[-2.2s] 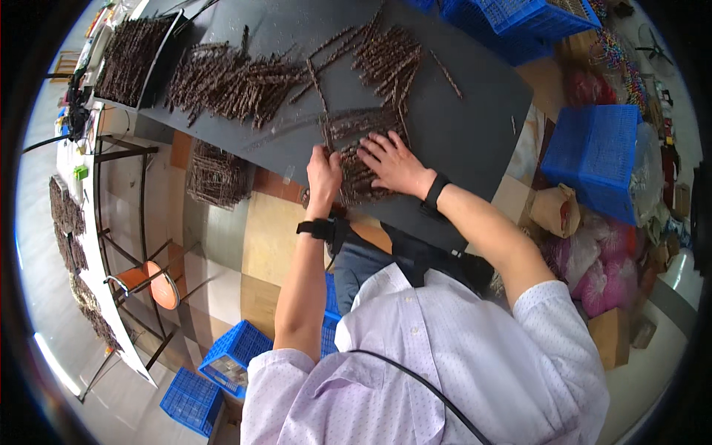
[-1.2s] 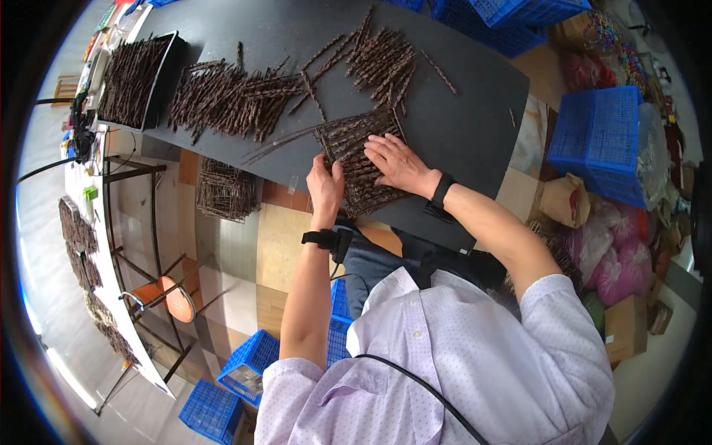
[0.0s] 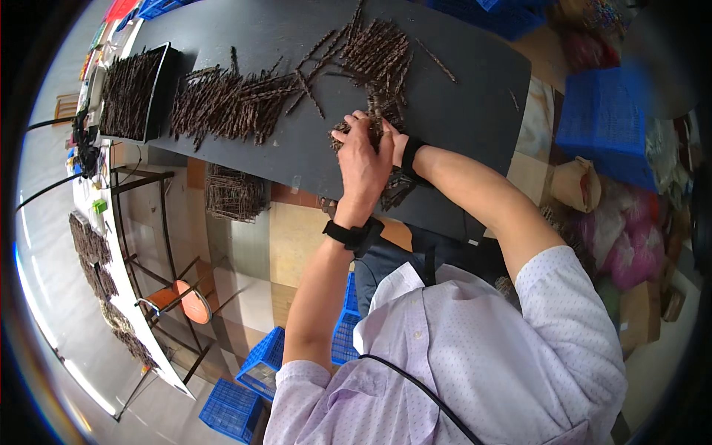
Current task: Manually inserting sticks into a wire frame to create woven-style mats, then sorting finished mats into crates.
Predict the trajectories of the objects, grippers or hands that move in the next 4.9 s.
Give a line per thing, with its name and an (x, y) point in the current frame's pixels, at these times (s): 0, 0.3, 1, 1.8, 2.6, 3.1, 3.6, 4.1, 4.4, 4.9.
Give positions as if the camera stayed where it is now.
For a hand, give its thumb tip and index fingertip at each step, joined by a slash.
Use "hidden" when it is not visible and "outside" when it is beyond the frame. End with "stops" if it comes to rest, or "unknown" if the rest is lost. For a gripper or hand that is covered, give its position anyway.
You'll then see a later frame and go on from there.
dark brown wire frame: (373, 128) (363, 121) (317, 123) (307, 110) (302, 114) (293, 117) (293, 116) (259, 118) (240, 141) (253, 154)
bunch of dark brown twisted sticks: (358, 133) (357, 131) (294, 109) (286, 107) stops
small handful of dark twisted sticks: (396, 191) (396, 191) (396, 191) (396, 191) (396, 191) (396, 191) (356, 154) (371, 159) (356, 156) (318, 89)
left hand: (385, 129)/(368, 119) (368, 129)/(355, 120) (290, 130)/(290, 123) (274, 124)/(276, 119) (266, 132)/(269, 133) (248, 137)/(253, 138) (250, 134)/(255, 137) (216, 146)/(220, 151) (203, 173)/(207, 173) (211, 189)/(213, 191)
right hand: (358, 159)/(341, 134) (359, 151)/(348, 133) (292, 124)/(296, 120) (339, 145)/(336, 140) (358, 138)/(351, 136) (356, 131)/(355, 131) (360, 136)/(355, 134) (383, 156)/(379, 144) (372, 151)/(366, 147) (317, 96)/(319, 95)

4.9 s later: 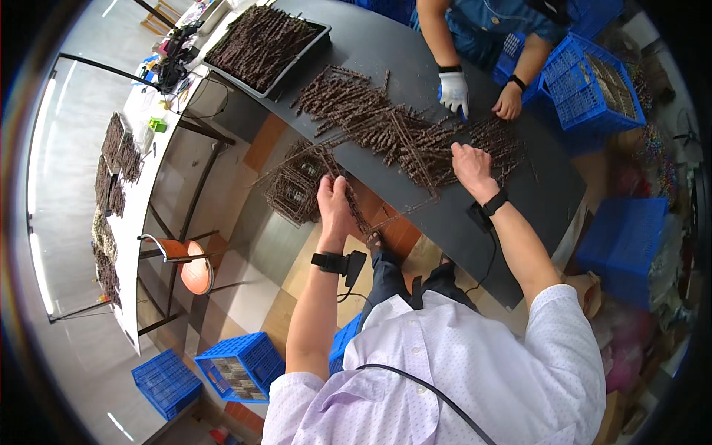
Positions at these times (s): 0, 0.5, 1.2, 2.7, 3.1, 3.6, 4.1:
dark brown wire frame: (380, 169) (378, 195) (284, 231) (301, 189) (301, 189) (301, 189) hidden
left hand: (343, 177)/(343, 180) (342, 188)/(344, 185) (262, 251)/(263, 251) (284, 216)/(286, 218) (329, 239)/(329, 235) (487, 279)/(499, 270) (543, 213)/(543, 212)
right hand: (458, 154)/(460, 154) (361, 149)/(360, 148) (405, 126)/(402, 122) (410, 336)/(409, 337) (416, 370)/(412, 371) (400, 390)/(400, 390) (437, 418)/(434, 419)

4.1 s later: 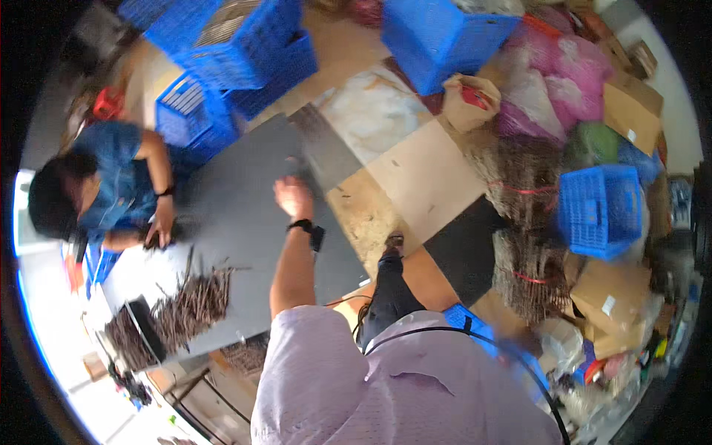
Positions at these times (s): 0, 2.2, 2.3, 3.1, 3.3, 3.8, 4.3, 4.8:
stack of tan woven mats: hidden (222, 29) (222, 29) (217, 40) (217, 38) (214, 40) (203, 32) (202, 22)
left hand: (296, 184)/(296, 182) (315, 224)/(312, 234) (315, 226)/(314, 234) (332, 129)/(333, 139) (329, 122)/(330, 133) (294, 118)/(292, 130) (305, 118)/(305, 130) (239, 95)/(243, 102)
right hand: (495, 354)/(493, 357) (413, 66)/(416, 70) (380, 41)/(381, 45) (241, 29)/(250, 28) (240, 29)/(250, 29) (237, 31)/(244, 34) (227, 21)/(229, 25) outside/(231, 6)

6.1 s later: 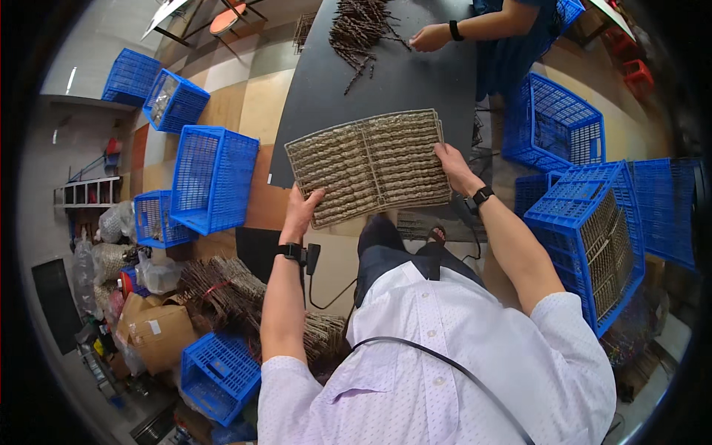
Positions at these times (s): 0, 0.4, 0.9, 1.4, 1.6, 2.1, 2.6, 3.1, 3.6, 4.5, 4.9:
stack of tan woven mats: (369, 167) (352, 135) (361, 136) (357, 126) (355, 127) (354, 122) (354, 118) (353, 119) (355, 119) (349, 118) (351, 114)
left hand: (321, 189)/(313, 177) (306, 162)/(299, 154) (330, 150)/(321, 130) (362, 144)/(352, 121) (361, 141)/(351, 120) (361, 141)/(351, 121) (360, 141)/(349, 122) (359, 143)/(349, 122) (359, 142)/(348, 122) (317, 133)/(314, 136) (315, 128)/(310, 128)
right hand: (437, 141)/(433, 147) (426, 136)/(429, 127) (424, 131)/(433, 129) (417, 98)/(424, 106) (422, 118)/(428, 122) (413, 97)/(419, 102) (404, 87)/(411, 92) (412, 97)/(418, 102) (414, 116)/(423, 112) (368, 134)/(369, 113) (370, 130)/(375, 112)

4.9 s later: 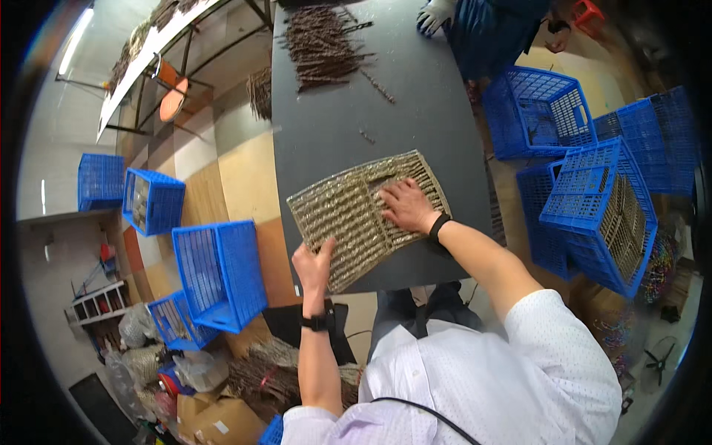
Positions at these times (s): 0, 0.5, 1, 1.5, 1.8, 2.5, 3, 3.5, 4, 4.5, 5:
stack of tan woven mats: (367, 217) (368, 218) (372, 214) (396, 208) (359, 198) (374, 185) (377, 172) (422, 188) hidden hidden hidden
left hand: (330, 239)/(324, 237) (339, 240)/(331, 238) (340, 239)/(331, 234) (369, 263)/(357, 263) (333, 234)/(322, 234) (335, 212)/(313, 192) (356, 206)/(350, 177) (515, 186)/(537, 186) (556, 190)/(558, 194) (568, 368)/(570, 361) (564, 411)/(569, 397)
right hand: (384, 212)/(382, 190) (406, 230)/(377, 192) (403, 221)/(379, 188) (403, 211)/(408, 202) (389, 201)/(371, 185) (429, 251)/(430, 245) (485, 347)/(485, 346) (436, 377)/(432, 378) (475, 434)/(474, 436) outside outside

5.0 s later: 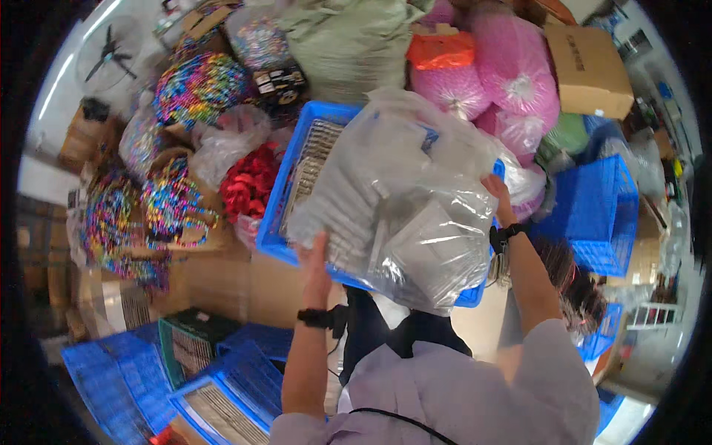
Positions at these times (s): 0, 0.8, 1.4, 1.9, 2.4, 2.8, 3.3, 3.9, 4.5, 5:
large clear plastic bag: (400, 200) (422, 193) (482, 162) (618, 209) (527, 190) (516, 174) stops
stack of tan woven mats: hidden hidden hidden (406, 231) (406, 231) (403, 227) (398, 216) (361, 196) (349, 203) (354, 211)
left hand: (323, 236)/(299, 233) (362, 157)/(355, 159) (441, 46)/(427, 51) (478, 111)/(474, 87) (392, 228)/(391, 197) (397, 219)/(400, 195) (381, 207)/(378, 196) (358, 172)/(362, 157) (345, 194)/(348, 172) (344, 210)/(354, 189)
right hand: (484, 179)/(481, 175) (471, 198)/(467, 182) (599, 182)/(592, 190) (663, 132)/(657, 120) (543, 198)/(542, 202) (525, 226)/(524, 231) (527, 225)/(528, 223) (463, 176)/(461, 173) (439, 232)/(442, 230) (435, 248)/(437, 244)

